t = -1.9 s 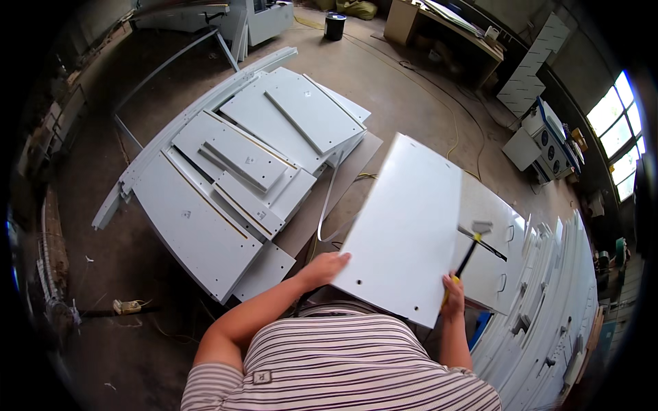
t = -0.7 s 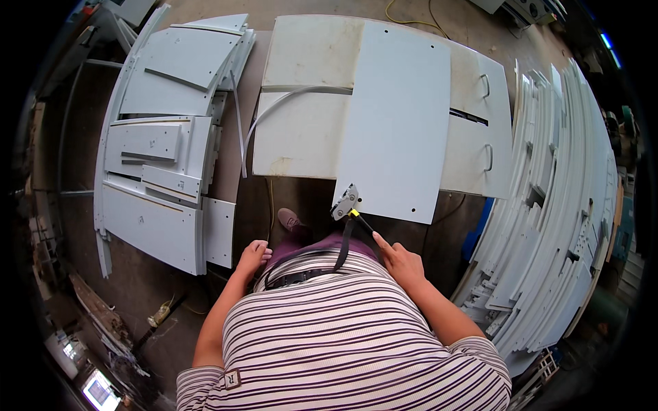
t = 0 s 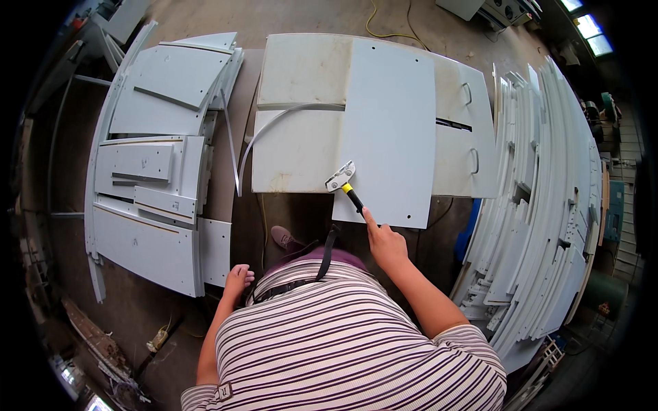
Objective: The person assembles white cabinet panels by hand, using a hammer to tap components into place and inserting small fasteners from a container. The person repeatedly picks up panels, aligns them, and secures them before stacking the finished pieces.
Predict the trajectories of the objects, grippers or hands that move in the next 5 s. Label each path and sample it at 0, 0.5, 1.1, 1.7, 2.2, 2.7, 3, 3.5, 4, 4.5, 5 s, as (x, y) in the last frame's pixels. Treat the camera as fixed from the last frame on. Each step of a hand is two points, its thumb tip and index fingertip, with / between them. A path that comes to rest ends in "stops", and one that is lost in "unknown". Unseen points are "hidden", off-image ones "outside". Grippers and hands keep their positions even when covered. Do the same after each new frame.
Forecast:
white panel with a brown groove: (182, 77) (182, 77) (182, 77) (182, 77) (182, 77) (182, 77) (182, 77) (187, 68) (186, 69) (185, 115) (248, 102)
hammer-like scraper with yellow and black handle: (358, 204) (361, 167) (365, 115) (368, 50) (425, 146) (391, 153) (407, 162) (412, 161) (408, 158) (260, 87) (336, 118)
left hand: (245, 267)/(249, 266) (252, 272)/(254, 271) (253, 283)/(256, 284) (265, 298)/(264, 296) (276, 248)/(281, 249) (210, 157)/(215, 158) (201, 122)/(199, 124) (224, 92)/(226, 96) (209, 108)/(214, 108) (194, 180)/(211, 178) (209, 186)/(227, 180)
right hand: (372, 234)/(367, 209) (374, 194)/(369, 171) (372, 134)/(368, 116) (372, 56)/(371, 53) (413, 159)/(422, 164) (378, 167)/(396, 166) (392, 172)/(411, 174) (398, 172)/(416, 175) (393, 167)/(411, 169) (257, 105)/(265, 101) (322, 151)/(330, 144)

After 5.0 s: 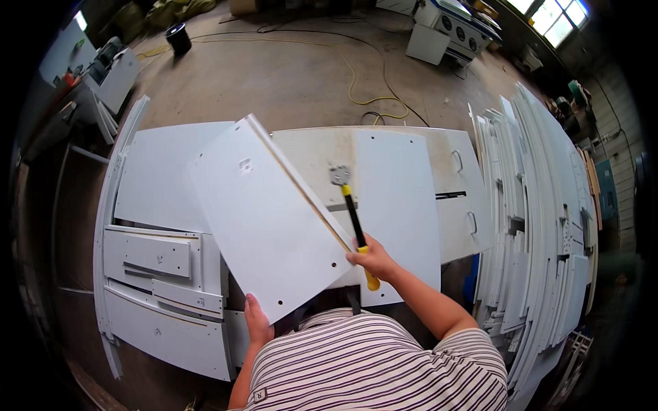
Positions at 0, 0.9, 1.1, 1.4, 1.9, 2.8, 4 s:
white panel with a brown groove: (276, 218) (390, 230) (377, 216) (420, 228) (404, 234) (383, 218) (378, 211)
hammer-like scraper with yellow and black handle: (356, 223) (460, 278) (445, 276) (490, 266) (482, 260) (445, 318) (456, 233)
left hand: (247, 294)/(260, 285) (346, 294)/(346, 295) (348, 290)/(338, 283) (403, 311)/(406, 300) (336, 270)/(322, 253) (351, 293)/(335, 274) (333, 295)/(325, 275)
right hand: (349, 256)/(353, 247) (432, 289)/(437, 289) (416, 281)/(418, 283) (449, 257)/(448, 260) (442, 261)/(447, 262) (427, 337)/(436, 320) (431, 257)/(435, 237)

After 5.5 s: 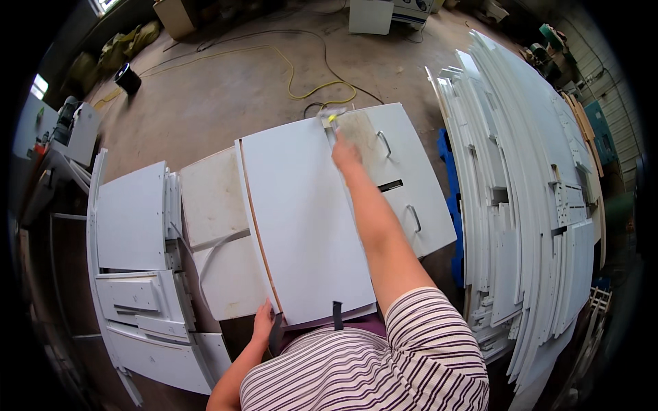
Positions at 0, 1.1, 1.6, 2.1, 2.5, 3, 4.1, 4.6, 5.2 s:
white panel with a brown groove: (305, 218) (282, 226) (272, 239) stops
hammer-like scraper with yellow and black handle: (337, 135) (399, 161) stops
left hand: (280, 317)/(268, 298) (253, 318)/(247, 307) (275, 287)/(256, 264) (302, 284)/(274, 256) (301, 281)/(272, 254) (305, 278)/(278, 267) (441, 166)/(435, 151) (408, 6)/(405, 10) outside
right hand: (334, 148)/(337, 132) (326, 255)/(336, 259) (311, 253)/(321, 262) (323, 175)/(327, 186) (346, 235)/(352, 244) (433, 286)/(432, 291) (482, 147)/(481, 151) (462, 106)/(464, 110) outside

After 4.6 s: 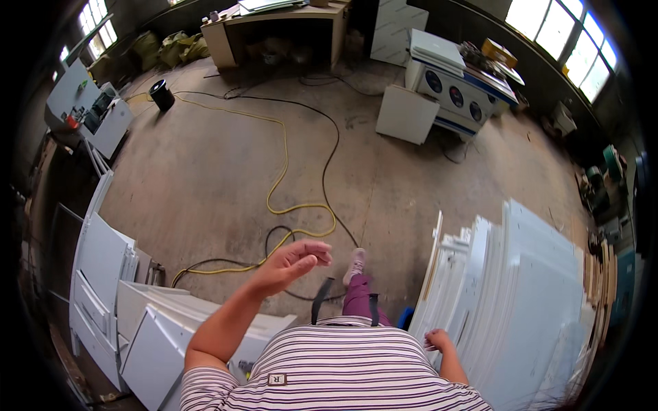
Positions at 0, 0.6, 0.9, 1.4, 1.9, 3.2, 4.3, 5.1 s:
small cardboard box of green sticks: outside outside outside outside outside (284, 8) (286, 32) (353, 75)
left hand: (311, 262)/(323, 251) outside outside outside (275, 23)/(275, 25) (288, 15)/(279, 25) (306, 42)/(311, 54) (367, 86)/(382, 106)
right hand: (425, 330)/(425, 335) outside outside outside (300, 12)/(300, 15) (296, 13)/(294, 12) (286, 45)/(281, 47) (353, 86)/(351, 85)

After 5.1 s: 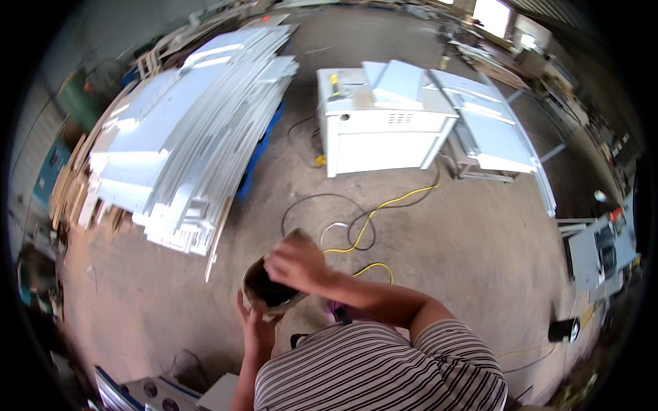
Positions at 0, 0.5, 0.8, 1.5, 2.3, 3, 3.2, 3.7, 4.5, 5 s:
small cardboard box of green sticks: (278, 277) (241, 114) (241, 85) (264, 45) (293, 33) (331, 27) (345, 25) (363, 24) (380, 30) (381, 24)
small thin black tool: hidden (294, 124) (279, 97) (290, 54) hidden hidden hidden (372, 41) (377, 46) (374, 41)
left hand: (260, 303)/(242, 288) (224, 156)/(207, 147) (232, 114)/(220, 113) (249, 67)/(254, 65) (285, 40)/(285, 35) (320, 26)/(325, 26) (336, 23)/(341, 26) (352, 29)/(357, 32) (378, 55)/(381, 60) (396, 57)/(401, 63)
right hand: (278, 262)/(280, 258) (286, 127)/(287, 123) (272, 100)/(273, 91) (285, 55)/(288, 50) (307, 52)/(308, 53) (334, 46)/(335, 47) (346, 44)/(348, 47) (369, 40)/(372, 41) (376, 44)/(377, 47) (375, 38)/(376, 41)

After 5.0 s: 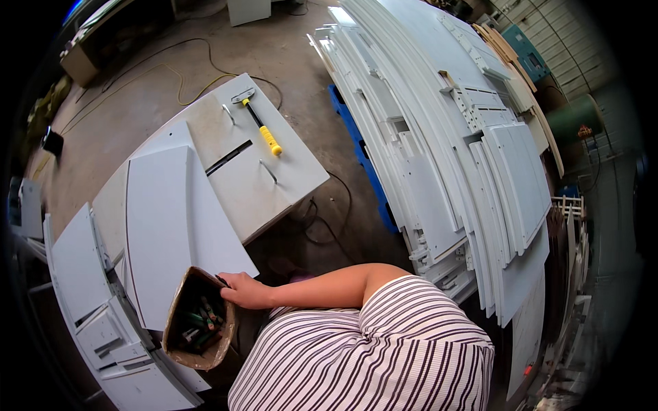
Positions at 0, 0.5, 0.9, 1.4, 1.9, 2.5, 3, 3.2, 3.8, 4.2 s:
small cardboard box of green sticks: (199, 320) (165, 289) (138, 311) (120, 316) (119, 314) (141, 311) (139, 322) (138, 325) (144, 327) (148, 329)
small thin black tool: (222, 281) (197, 259) (159, 278) (136, 271) (132, 272) (149, 267) (127, 278) (144, 274) (148, 274) (151, 278)
left hand: (212, 339)/(206, 339) (180, 347)/(176, 333) (132, 356)/(123, 321) (113, 351)/(107, 338) (131, 359)/(118, 357) (159, 359)/(144, 353) (154, 348)/(144, 327) (150, 353)/(138, 332) (152, 356)/(131, 340) (157, 356)/(140, 337)
right hand: (223, 291)/(220, 288) (193, 269)/(194, 267) (158, 287)/(150, 273) (134, 282)/(134, 281) (134, 286)/(119, 273) (149, 278)/(135, 267) (129, 292)/(113, 279) (139, 290)/(132, 284) (144, 286)/(141, 287) (146, 292)/(143, 290)

